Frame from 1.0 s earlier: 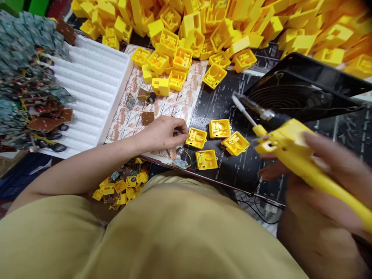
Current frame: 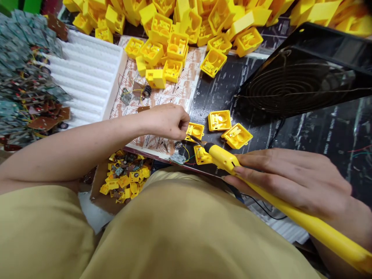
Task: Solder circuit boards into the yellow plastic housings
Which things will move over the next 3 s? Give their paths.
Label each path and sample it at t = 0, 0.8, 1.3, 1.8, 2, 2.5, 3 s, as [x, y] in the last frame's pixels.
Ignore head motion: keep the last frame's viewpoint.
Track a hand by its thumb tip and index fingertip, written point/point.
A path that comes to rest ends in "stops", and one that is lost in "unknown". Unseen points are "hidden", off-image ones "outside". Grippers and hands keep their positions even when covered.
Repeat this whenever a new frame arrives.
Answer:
yellow soldering gun: [241, 170] [246, 172] [256, 169] [242, 170] [256, 173] [297, 155] [332, 150]
right hand: [230, 177]/[237, 176] [233, 177]/[242, 176] [255, 179]/[256, 174] [234, 176]/[243, 176] [244, 177]/[253, 175] [300, 150]/[303, 125] outside/[320, 138]

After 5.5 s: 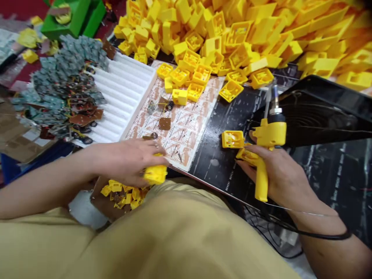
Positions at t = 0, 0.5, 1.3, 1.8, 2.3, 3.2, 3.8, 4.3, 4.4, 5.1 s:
yellow soldering gun: [266, 147] [245, 143] [238, 138] [258, 162] [290, 200] [269, 196] [291, 194] [278, 192] [278, 192] hidden
yellow plastic housing: [233, 139] [226, 146] [213, 149] [216, 151] stops
yellow plastic housing: [248, 157] [236, 151] [240, 153] [245, 156] stops
left hand: [162, 176]/[179, 165] [154, 98]/[153, 98] [201, 143]/[202, 144] [202, 149]/[203, 150] [202, 149]/[200, 149] [202, 148]/[200, 149] [203, 146]/[199, 149] [206, 142]/[206, 143] stops
right hand: [238, 162]/[241, 147] [223, 157]/[227, 144] [212, 162]/[218, 144] unknown

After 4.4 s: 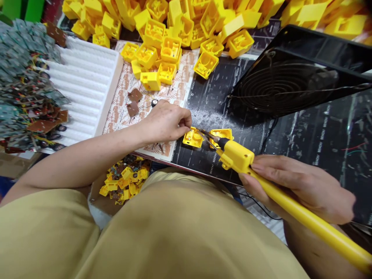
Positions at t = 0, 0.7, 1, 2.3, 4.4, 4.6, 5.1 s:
yellow soldering gun: [252, 170] hidden hidden [255, 169] hidden [303, 162] [247, 175]

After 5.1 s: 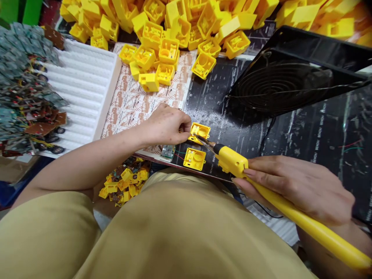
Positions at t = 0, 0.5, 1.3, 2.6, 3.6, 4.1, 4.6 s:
yellow soldering gun: [247, 174] [267, 181] [268, 166] [260, 168] [268, 165] [265, 147] [262, 130]
yellow plastic housing: [165, 74] [165, 74] [165, 74] [165, 74] [165, 74] [163, 73] [204, 122]
left hand: [185, 133]/[184, 135] [187, 133]/[184, 135] [175, 123]/[175, 116] [191, 129]/[189, 132] [192, 129]/[188, 132] [176, 84]/[179, 86] [176, 114]/[173, 113]
right hand: [239, 178]/[247, 179] [249, 185]/[257, 185] [257, 168]/[289, 145] [250, 172]/[258, 163] [258, 170]/[274, 153] unknown

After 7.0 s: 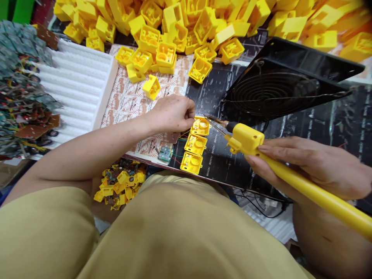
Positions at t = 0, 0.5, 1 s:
yellow soldering gun: [260, 153] [271, 154] [257, 162]
right hand: [253, 160]/[253, 148] [255, 157]/[267, 140] [248, 167]/[256, 162]

